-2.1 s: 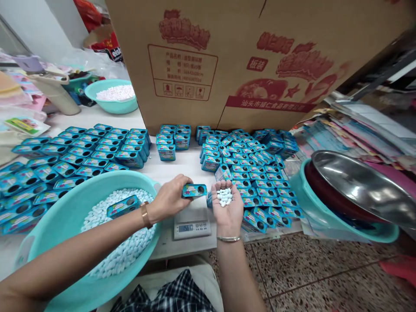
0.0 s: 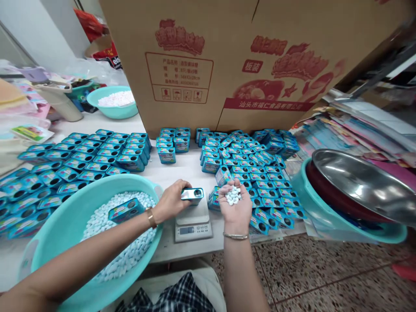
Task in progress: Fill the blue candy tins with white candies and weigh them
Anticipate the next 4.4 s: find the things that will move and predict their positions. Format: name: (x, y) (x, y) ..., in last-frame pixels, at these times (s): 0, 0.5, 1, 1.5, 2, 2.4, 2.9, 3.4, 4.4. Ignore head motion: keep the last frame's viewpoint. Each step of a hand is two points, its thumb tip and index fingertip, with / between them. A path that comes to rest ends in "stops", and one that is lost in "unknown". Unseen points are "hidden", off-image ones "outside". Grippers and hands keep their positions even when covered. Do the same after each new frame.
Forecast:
handful of white candies: (233, 195) (236, 196) (227, 190) (221, 190) (228, 196) (228, 198) (233, 201) (241, 205) (207, 187)
left hand: (191, 200)/(192, 190) (174, 201)/(168, 170) (173, 203)/(169, 174) (187, 199)/(191, 179) (189, 205)/(190, 183) (190, 207)/(190, 191) (190, 212)/(188, 181) (189, 216)/(188, 180) (194, 211)/(195, 187)
right hand: (240, 185)/(239, 181) (243, 184)/(241, 186) (234, 176)/(232, 181) (229, 176)/(228, 180) (236, 186)/(235, 189) (236, 189)/(235, 190) (243, 193)/(241, 194) (249, 195)/(249, 198) (217, 171)/(213, 179)

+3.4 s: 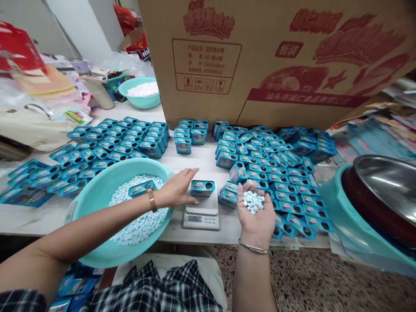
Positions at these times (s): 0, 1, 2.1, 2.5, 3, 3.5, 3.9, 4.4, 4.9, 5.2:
handful of white candies: (254, 202) (219, 178) (275, 213) (259, 205) (234, 180) (230, 178) (230, 178) (272, 196) (270, 194) (262, 191)
left hand: (198, 204)/(200, 170) (203, 200)/(207, 178) (188, 191)/(191, 180) (194, 191)/(197, 186) (202, 188)/(201, 188) (207, 186)/(207, 189) (207, 185)/(208, 188) (205, 164)/(208, 160) (188, 177)/(190, 171) (200, 192)/(204, 175)
right hand: (264, 194)/(264, 196) (232, 164)/(226, 171) (288, 198)/(287, 208) (270, 190)/(269, 199) (243, 166)/(237, 174) (239, 163)/(233, 172) (240, 164)/(234, 173) (281, 182)/(281, 193) (281, 181)/(279, 193) (272, 176)/(271, 188)

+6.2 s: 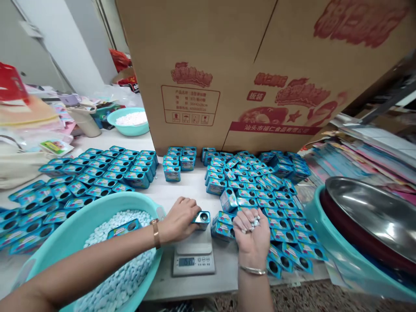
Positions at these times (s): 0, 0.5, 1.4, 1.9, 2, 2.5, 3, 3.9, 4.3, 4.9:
blue candy tin: (200, 219) (188, 167) stops
blue candy tin: (226, 218) (226, 218) (204, 225) (196, 228) (193, 230) (193, 230) (193, 230) (222, 221) (222, 218) (219, 214)
blue candy tin: (224, 231) (224, 231) (199, 240) (188, 248) (173, 254) (121, 261) (124, 263) (130, 267) stops
handful of white candies: (252, 224) (274, 236) (273, 246) (264, 241) (259, 237) (230, 219) (227, 222) (220, 221) stops
left hand: (199, 225)/(200, 214) (192, 162)/(194, 154) (198, 248)/(207, 222) (179, 256)/(198, 235) (168, 262)/(185, 235) (121, 271)/(129, 246) (163, 254)/(167, 218) (213, 220)/(221, 220) (214, 218)/(224, 215) (215, 217)/(223, 211)
right hand: (256, 208)/(258, 220) (276, 219)/(279, 232) (281, 229)/(281, 243) (268, 224)/(270, 237) (263, 220)/(265, 233) (233, 202)/(232, 214) (232, 204)/(231, 215) unknown

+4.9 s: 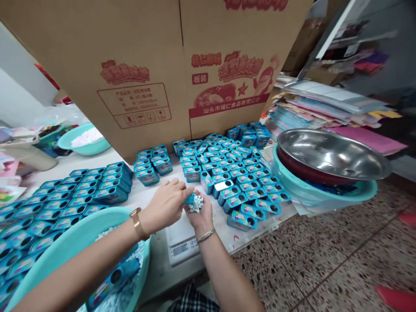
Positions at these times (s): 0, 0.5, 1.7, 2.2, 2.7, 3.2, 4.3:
blue candy tin: (189, 199) (181, 208) (166, 224) (180, 217) (177, 220) (172, 222) (172, 222)
handful of white candies: (196, 204) hidden (203, 198) (186, 203) (205, 198) (251, 212) hidden
left hand: (186, 203)/(193, 196) (179, 214)/(179, 200) (164, 238)/(157, 204) (186, 225)/(186, 204) (182, 229)/(179, 202) (176, 259)/(182, 243) (209, 215)/(215, 206)

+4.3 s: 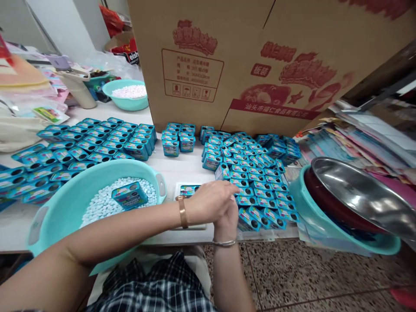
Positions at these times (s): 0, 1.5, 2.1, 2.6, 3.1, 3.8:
blue candy tin: (190, 191) (185, 145) stops
blue candy tin: (129, 195) (129, 195) (129, 195) (129, 195) (129, 195) (122, 182)
handful of white candies: hidden (237, 202) (193, 186) (149, 177) (183, 187) (226, 200)
left hand: (231, 197)/(237, 192) (187, 148)/(191, 143) (157, 151)/(159, 149) (165, 152)/(167, 147) (161, 151)/(161, 152) (128, 188)/(125, 181)
right hand: (223, 188)/(225, 191) (239, 193)/(243, 195) (197, 173)/(197, 178) (154, 165)/(149, 172) unknown

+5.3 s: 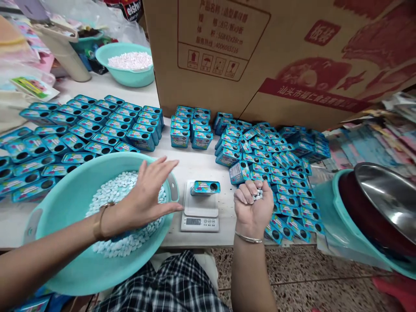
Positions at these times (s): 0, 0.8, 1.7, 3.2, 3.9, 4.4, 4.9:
handful of white candies: (256, 195) (234, 184) (290, 219) (241, 184) (287, 205) (290, 212) (242, 185)
left hand: (181, 204)/(178, 164) (214, 200)/(216, 181) (168, 192)/(167, 165) (209, 185)/(212, 180) (201, 177)/(204, 170) (218, 200)/(223, 171) (214, 198)/(217, 176)
right hand: (264, 180)/(261, 188) (247, 170)/(242, 178) (298, 205)/(300, 215) (248, 172)/(244, 180) (290, 188)/(291, 200) (296, 200)/(297, 208) (252, 174)/(251, 182)

